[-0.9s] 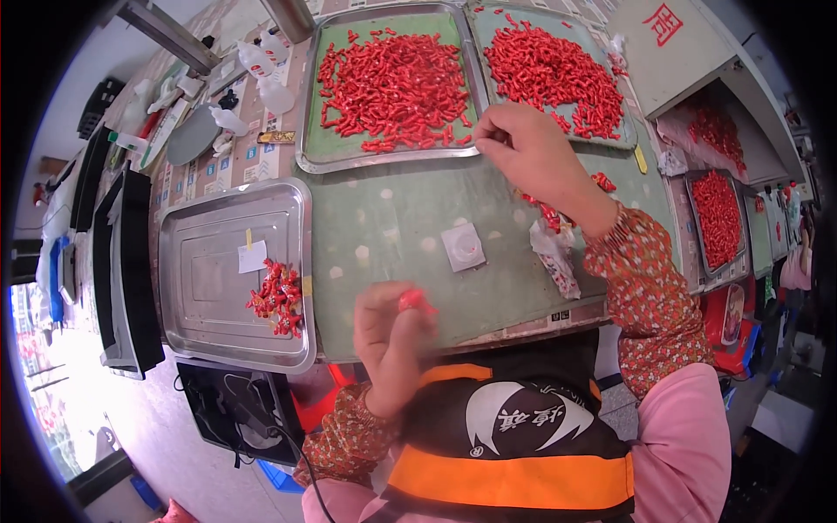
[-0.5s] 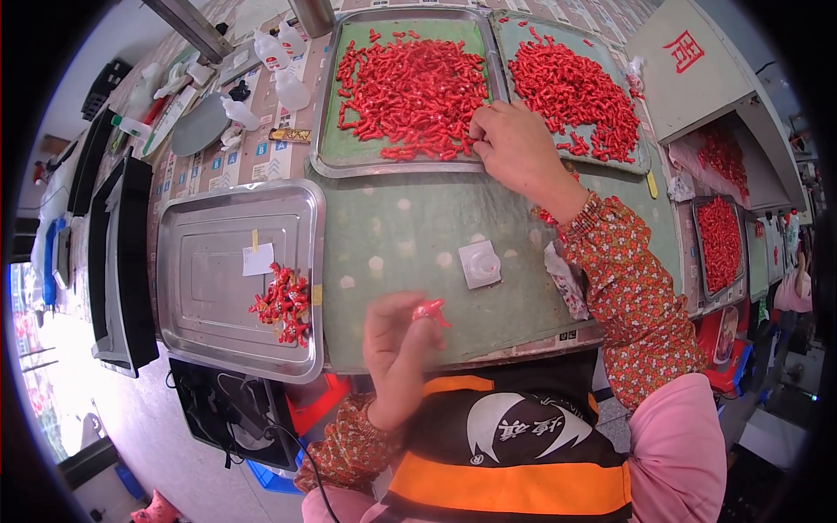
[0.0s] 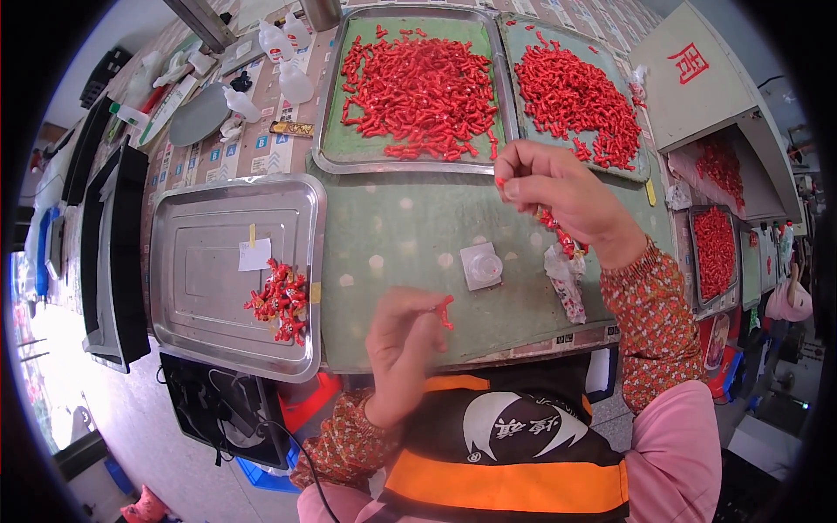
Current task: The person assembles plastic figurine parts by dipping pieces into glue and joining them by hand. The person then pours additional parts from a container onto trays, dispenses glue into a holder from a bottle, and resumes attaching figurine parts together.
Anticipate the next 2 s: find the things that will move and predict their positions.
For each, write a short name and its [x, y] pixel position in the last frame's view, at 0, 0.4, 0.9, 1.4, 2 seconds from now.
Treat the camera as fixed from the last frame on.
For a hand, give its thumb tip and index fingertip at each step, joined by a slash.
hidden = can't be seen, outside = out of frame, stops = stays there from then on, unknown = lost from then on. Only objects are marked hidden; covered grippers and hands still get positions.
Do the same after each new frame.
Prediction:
red plastic figurine body: [442, 310] [467, 311] [465, 319] [455, 316] [452, 320]
small red figurine limb: [501, 184] [512, 299] [488, 323] [514, 266] [496, 267]
left hand: [429, 317]/[429, 300] [471, 315]/[475, 298] [477, 329]/[472, 318] [459, 326]/[447, 301] [449, 324]/[443, 300]
right hand: [508, 189]/[505, 186] [524, 286]/[515, 296] [501, 319]/[496, 318] [526, 277]/[520, 268] [518, 276]/[510, 259]

